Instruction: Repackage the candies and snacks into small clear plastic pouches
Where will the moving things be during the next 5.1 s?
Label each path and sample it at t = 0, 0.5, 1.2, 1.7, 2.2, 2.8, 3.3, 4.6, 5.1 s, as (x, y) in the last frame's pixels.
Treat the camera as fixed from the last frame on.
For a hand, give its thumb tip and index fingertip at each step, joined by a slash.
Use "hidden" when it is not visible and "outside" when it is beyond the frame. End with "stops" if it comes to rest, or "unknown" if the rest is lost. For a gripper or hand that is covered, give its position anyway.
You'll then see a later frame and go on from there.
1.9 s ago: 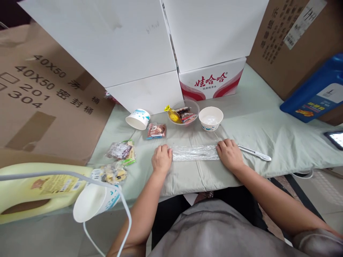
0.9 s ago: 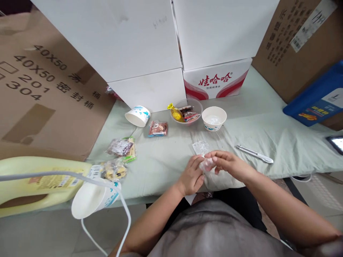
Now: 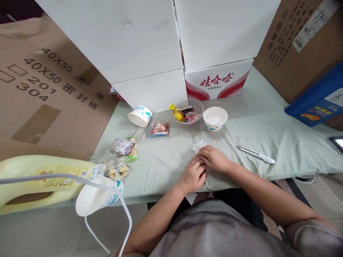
clear plastic wrap sheet: (202, 151) (201, 152) (205, 157) (203, 157) (211, 120) stops
red and blue snack packet: (160, 128) (160, 128) (160, 128) (160, 128) (160, 128) (160, 127) hidden (200, 164) (201, 155)
clear plastic wrap sheet: (160, 128) (160, 128) (160, 128) (160, 128) (160, 128) (160, 127) hidden (201, 162) (192, 156)
white utility knife: (256, 154) (256, 154) (256, 154) (256, 154) (256, 154) (257, 154) (259, 156) (247, 156) (247, 156)
left hand: (205, 173)/(210, 170) (205, 171)/(206, 168) (198, 153)/(199, 154) (195, 155)/(197, 155) (193, 157)/(195, 157) (175, 139)/(173, 134) unknown
right hand: (202, 154)/(197, 155) (202, 154)/(198, 150) (210, 155)/(209, 149) (210, 158)/(206, 158) (213, 122)/(212, 123) (241, 150)/(239, 146) (242, 152)/(241, 147) (224, 155)/(221, 150) (223, 152)/(221, 152)

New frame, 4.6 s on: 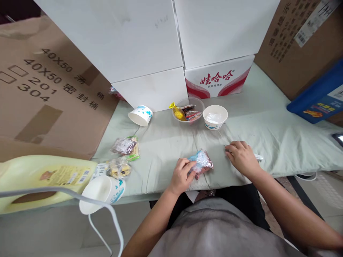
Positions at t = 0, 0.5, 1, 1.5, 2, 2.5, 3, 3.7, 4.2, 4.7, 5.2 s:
red and blue snack packet: (201, 162) (202, 153) (200, 155) (202, 157) (205, 154) (169, 129) (189, 103) (186, 102) stops
clear plastic wrap sheet: (202, 161) (193, 154) (196, 156) (198, 169) (202, 172) (193, 168) (192, 166) (191, 162) (193, 163) (196, 160) (193, 155)
left hand: (195, 170)/(197, 161) (168, 158)/(168, 158) (188, 164)/(190, 156) (197, 181)/(198, 180) (204, 164)/(205, 149) (169, 127)/(169, 125) (189, 103)/(191, 99) (183, 146)/(181, 139) (178, 191)/(184, 184) (170, 169)/(171, 169) (175, 159)/(166, 147)
right hand: (225, 153)/(222, 149) (224, 150)/(222, 150) (215, 163)/(212, 153) (217, 186)/(220, 188) (216, 155)/(209, 145) (209, 160)/(207, 150) (209, 160)/(207, 150) (209, 161)/(207, 149) (220, 183)/(212, 166) (226, 165)/(223, 168) (219, 149)/(215, 146)

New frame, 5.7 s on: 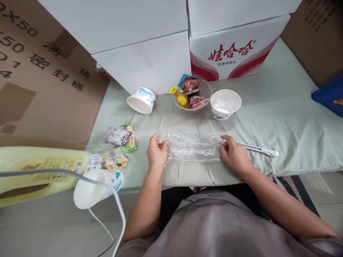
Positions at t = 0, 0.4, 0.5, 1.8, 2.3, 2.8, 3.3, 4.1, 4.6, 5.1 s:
clear plastic wrap sheet: (193, 148) (195, 148) (195, 148) (197, 149) (196, 150) (195, 151) (189, 150) (206, 147) (205, 143) (206, 144)
left hand: (166, 143)/(159, 136) (168, 142)/(164, 140) (168, 142)/(164, 141) (196, 153)/(197, 139) (173, 167)/(173, 159) (165, 157)/(167, 155) (157, 144)/(155, 140) (211, 176)/(212, 156) (206, 166)/(210, 156) (195, 159)/(196, 152)
right hand: (222, 146)/(221, 137) (225, 147)/(220, 136) (225, 147)/(220, 133) (205, 156)/(204, 140) (219, 167)/(216, 156) (229, 156)/(224, 154) (219, 149)/(221, 145) (221, 150)/(210, 153) (208, 133)/(206, 126) (211, 167)/(204, 158)

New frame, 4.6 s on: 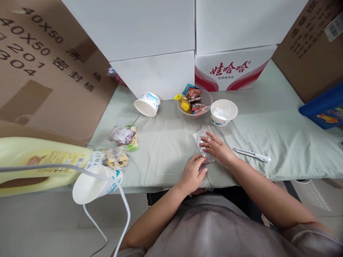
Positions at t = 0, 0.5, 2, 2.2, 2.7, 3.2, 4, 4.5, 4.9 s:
clear plastic wrap sheet: (204, 146) (205, 147) (199, 148) (202, 150) (213, 104) (227, 113) (224, 111) stops
dark brown snack packet: (123, 135) (123, 135) (123, 135) (123, 135) (123, 135) (123, 135) (161, 124) (200, 139) (201, 141)
clear plastic wrap sheet: (121, 135) (121, 135) (121, 135) (121, 135) (121, 135) (121, 135) (161, 123) (200, 139) (201, 140)
left hand: (205, 168)/(208, 158) (195, 160)/(196, 154) (199, 158)/(202, 151) (199, 156)/(201, 153) (208, 109)/(208, 108) (227, 126)/(227, 119) (162, 137)/(166, 128) (192, 151)/(197, 150) (192, 151)/(198, 146)
right hand: (208, 136)/(206, 131) (209, 169)/(203, 160) (201, 146)/(197, 145) (201, 143)/(197, 143) (206, 136)/(202, 138) (207, 139)/(204, 139) (204, 138)/(201, 139) (238, 149)/(236, 145) (211, 147)/(207, 143)

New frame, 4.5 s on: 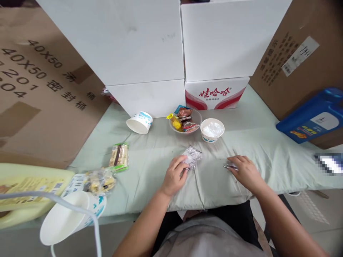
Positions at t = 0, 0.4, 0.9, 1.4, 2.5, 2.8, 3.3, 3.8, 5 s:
dark brown snack packet: (192, 156) (192, 158) (192, 160) (184, 163) (178, 170) (178, 170) (182, 184) (189, 115) (195, 114)
clear plastic wrap sheet: (192, 156) (192, 157) (194, 158) (189, 157) (182, 162) (181, 177) (187, 173) (183, 178) (185, 180)
left hand: (184, 169)/(188, 167) (184, 169)/(189, 163) (186, 167)/(183, 154) (172, 160)/(170, 160) (167, 186)/(169, 186) (173, 187)/(177, 183) (181, 191)/(181, 175) (194, 113)/(186, 110) (202, 115)/(195, 107)
right hand: (228, 165)/(226, 160) (202, 165)/(198, 160) (216, 162)/(218, 152) (221, 157)/(220, 155) (208, 174)/(204, 175) (206, 183)/(203, 182) (196, 157)/(193, 157) stops

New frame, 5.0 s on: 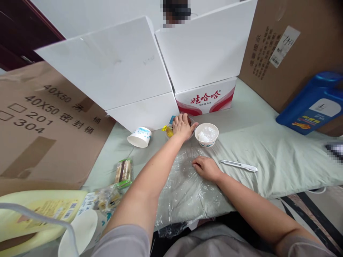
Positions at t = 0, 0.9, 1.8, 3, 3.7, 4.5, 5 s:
clear plastic wrap sheet: (186, 189) (185, 189) (188, 181) (186, 178) (196, 181) (193, 179) (193, 175)
left hand: (195, 122)/(187, 115) (168, 192)/(170, 189) (161, 189)/(161, 188) (164, 200)/(164, 188) (168, 183)/(168, 179) (178, 188)/(170, 173) (213, 205)/(215, 189)
right hand: (194, 165)/(192, 166) (196, 166)/(193, 164) (218, 181)/(217, 184) (213, 197)/(209, 180) (224, 173)/(222, 173) (215, 190)/(212, 171) (226, 197)/(221, 197)

